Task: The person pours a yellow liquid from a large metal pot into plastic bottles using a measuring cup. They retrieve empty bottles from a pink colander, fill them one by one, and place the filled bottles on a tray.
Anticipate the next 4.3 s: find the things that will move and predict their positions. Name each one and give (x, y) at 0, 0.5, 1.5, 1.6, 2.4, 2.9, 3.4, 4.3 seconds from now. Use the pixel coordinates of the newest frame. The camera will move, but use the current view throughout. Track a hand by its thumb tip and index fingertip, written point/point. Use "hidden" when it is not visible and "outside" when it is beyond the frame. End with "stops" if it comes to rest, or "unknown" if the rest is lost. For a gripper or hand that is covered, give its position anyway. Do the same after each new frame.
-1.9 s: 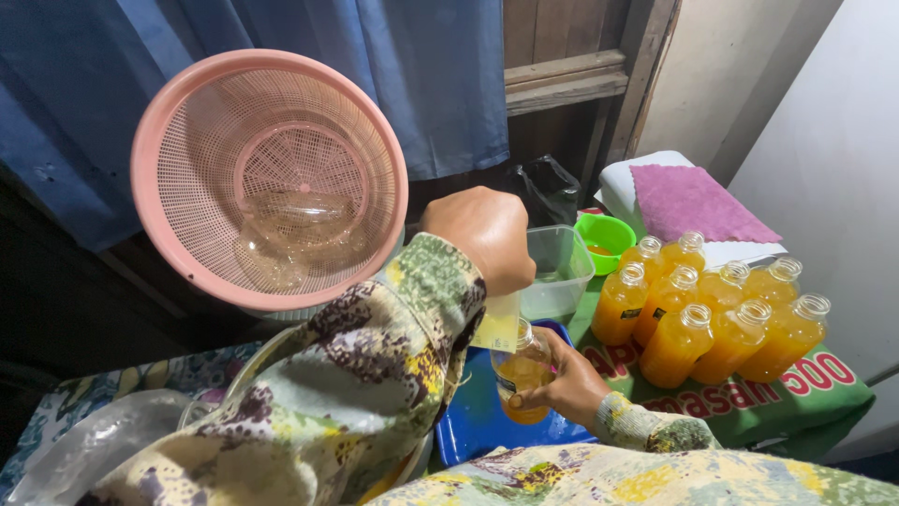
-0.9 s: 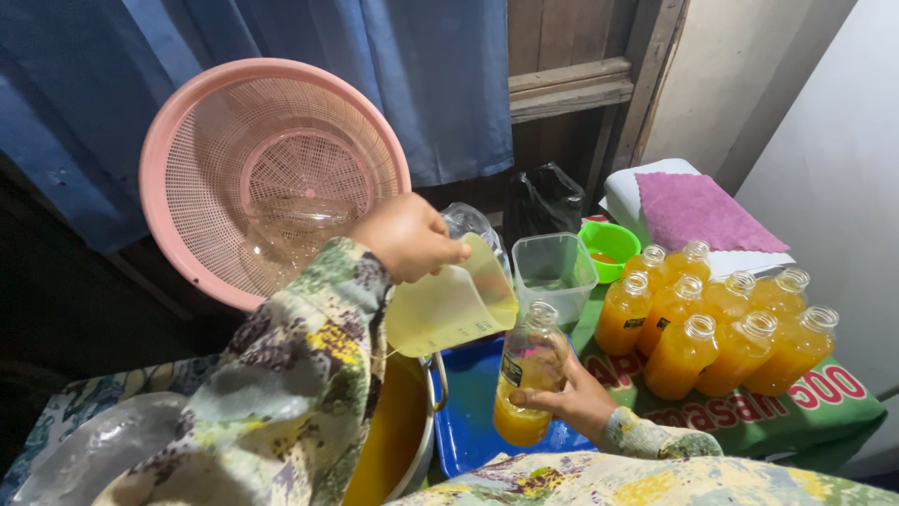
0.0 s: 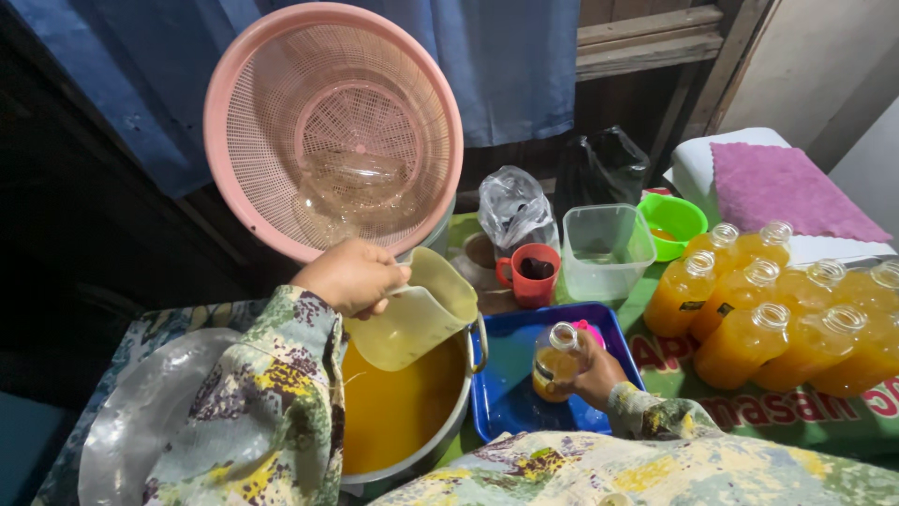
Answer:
translucent measuring cup: (413, 311) (409, 318) (353, 362) (355, 365) (414, 391) (437, 328) (438, 295) (462, 280)
left hand: (409, 271)/(394, 294) (399, 288)/(388, 310) (373, 389)/(378, 389) (373, 395)/(377, 396) (398, 385)/(404, 390) (432, 365)/(442, 363) (411, 309)/(421, 320) (419, 285)/(424, 295)
right hand: (551, 389)/(565, 333) (584, 420)/(592, 394) (477, 417)/(483, 404) (476, 419)/(482, 406) (451, 412)/(457, 401) (421, 399)/(431, 397) (559, 371)/(597, 344) (550, 386)/(563, 333)

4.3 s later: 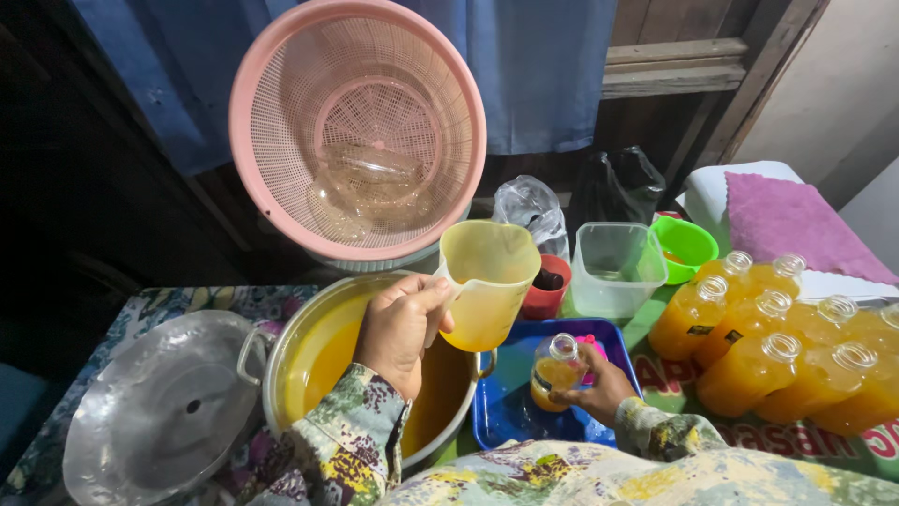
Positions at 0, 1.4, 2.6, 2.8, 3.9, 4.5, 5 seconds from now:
translucent measuring cup: (486, 284) (504, 221) (547, 191) stops
clear plastic bottle with black label: (556, 374) (635, 282) (629, 300) (628, 299) (620, 306) stops
left hand: (443, 285)/(447, 295) (452, 177)/(452, 203) (548, 106)/(536, 123) (548, 107)/(534, 125) (570, 102)/(548, 111) (575, 101)/(553, 110) (582, 99)/(562, 105)
right hand: (555, 397)/(573, 345) (628, 319)/(621, 269) (622, 344)/(606, 282) (623, 343)/(606, 281) (615, 349)/(598, 287) stops

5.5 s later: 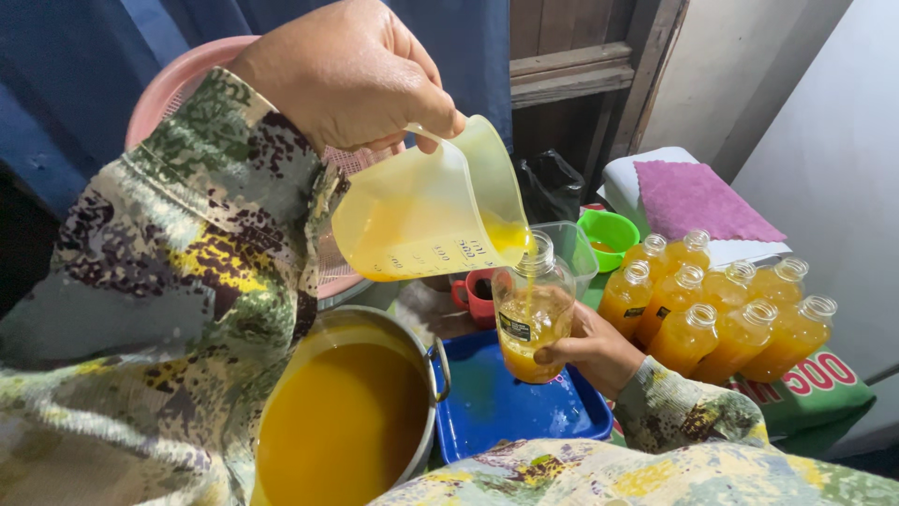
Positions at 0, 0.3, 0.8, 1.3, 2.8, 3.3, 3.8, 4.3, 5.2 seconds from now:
translucent measuring cup: (431, 205) (432, 206) (431, 204) (432, 207) (424, 284) (430, 282) (433, 277) (436, 277) (450, 288)
clear plastic bottle with black label: (534, 309) (534, 310) (533, 310) (533, 313) (510, 353) (510, 355) (512, 351) (511, 350) (525, 348)
left hand: (454, 126)/(435, 136) (455, 128)/(433, 141) (455, 128)/(433, 139) (455, 130)/(436, 142) (431, 221)/(419, 229) (440, 218)/(431, 224) (444, 211)/(436, 216) (445, 211)/(438, 220) (437, 237)/(431, 263)
right hand: (544, 355)/(521, 296) (543, 356)/(522, 298) (543, 356)/(522, 298) (543, 361)/(522, 301) (525, 385)/(509, 325) (525, 385)/(511, 328) (526, 384)/(511, 324) (526, 385)/(511, 324) (527, 381)/(523, 327)

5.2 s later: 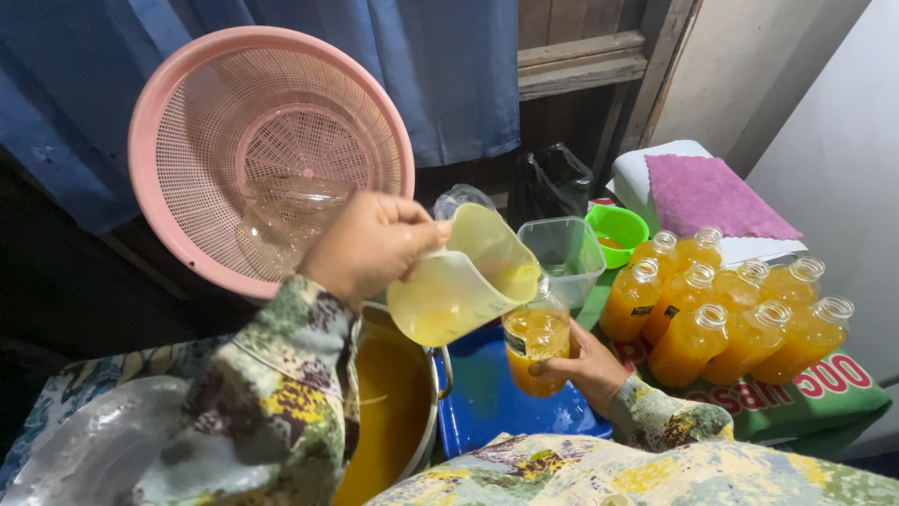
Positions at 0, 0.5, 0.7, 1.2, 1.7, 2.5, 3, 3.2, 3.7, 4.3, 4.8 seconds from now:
translucent measuring cup: (462, 278) (476, 304) (471, 296) (470, 298) (486, 284) (475, 258) (467, 264) (459, 270) (476, 303) (478, 375) (530, 378)
clear plastic bottle with black label: (537, 337) (546, 358) (544, 364) (525, 393) stops
left hand: (449, 226)/(443, 253) (444, 313)/(448, 325) (443, 317)/(451, 327) (463, 330)/(465, 333) (480, 320)/(498, 301) (481, 294)/(499, 273) (476, 303)/(493, 279) (455, 297)/(468, 282) (484, 347)/(482, 342) (462, 369)/(456, 358) (462, 366)/(458, 355)
right hand: (537, 369)/(532, 316) (539, 380)/(548, 341) (540, 389)/(547, 347) (572, 356)/(592, 278) (520, 339)/(551, 247) (524, 302)/(565, 204) (517, 311)/(552, 214) (540, 294)/(555, 227) (528, 294)/(522, 302) (511, 366)/(519, 355) (511, 363)/(518, 342)

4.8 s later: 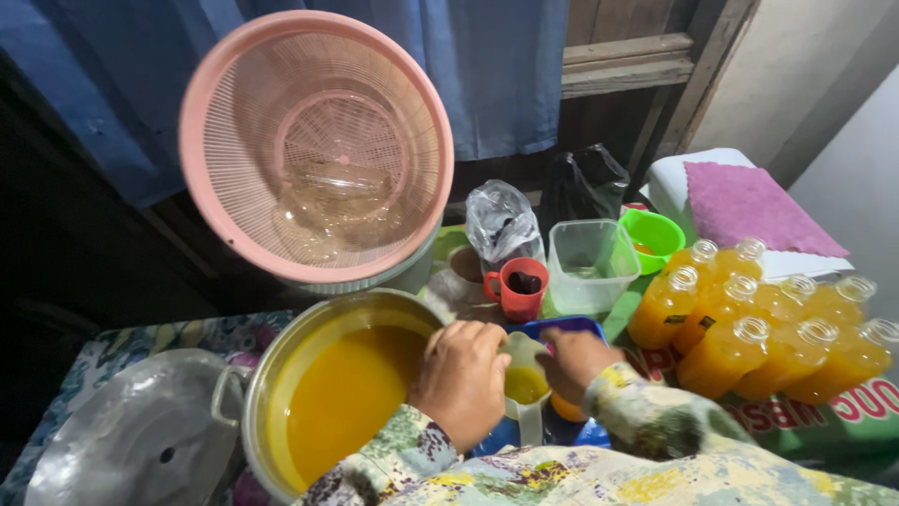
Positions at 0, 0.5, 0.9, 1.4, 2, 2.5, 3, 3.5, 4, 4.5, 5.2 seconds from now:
translucent measuring cup: (523, 378) (523, 378) (523, 378) (523, 378) (523, 378) (523, 378) (523, 378) (523, 378) (523, 378) (630, 369) (574, 367)
left hand: (507, 359)/(503, 347) (575, 264)/(544, 176) (622, 262)/(589, 168) (638, 285)/(596, 200) (591, 283)/(543, 200) (548, 285)/(508, 199) (571, 284)/(529, 201) (584, 303)/(547, 235) (545, 408)/(517, 357) (529, 404)/(515, 371) (495, 391)/(491, 381)
right hand: (542, 360)/(550, 339) (600, 255)/(661, 148) (635, 252)/(689, 148) (655, 267)/(691, 166) (592, 271)/(619, 171) (549, 277)/(572, 183) (568, 276)/(593, 180) (603, 281)/(615, 200) (602, 399)/(578, 349) (606, 398)/(582, 346) (610, 397)/(580, 354)

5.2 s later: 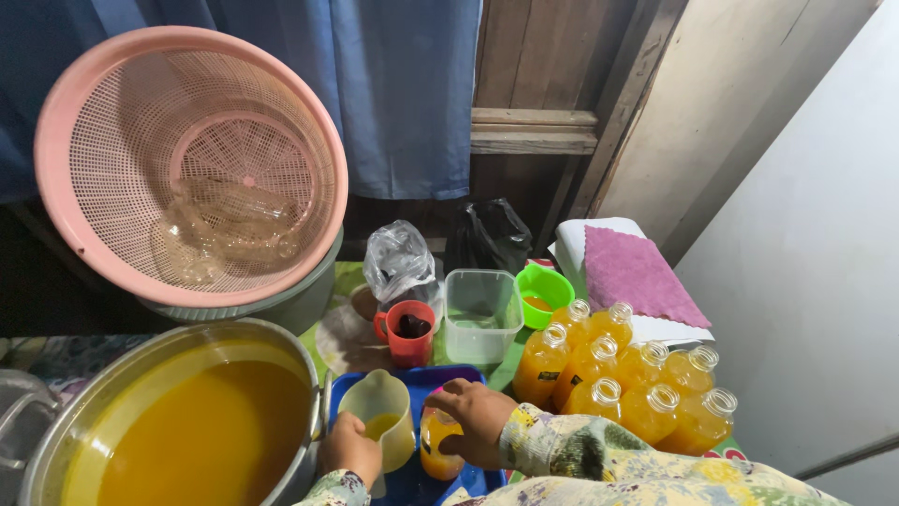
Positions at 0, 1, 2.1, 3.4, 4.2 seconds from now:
translucent measuring cup: (377, 419) (387, 395) (384, 430) (395, 404) (398, 404)
left hand: (361, 440)/(359, 429) (374, 428)/(374, 395) (375, 365)/(373, 338) (384, 347)/(392, 315) (393, 343)/(402, 316)
right hand: (447, 452)/(428, 405) (443, 416)/(437, 370) (456, 430)/(404, 347) (460, 441)/(456, 386) (457, 441)/(453, 390)

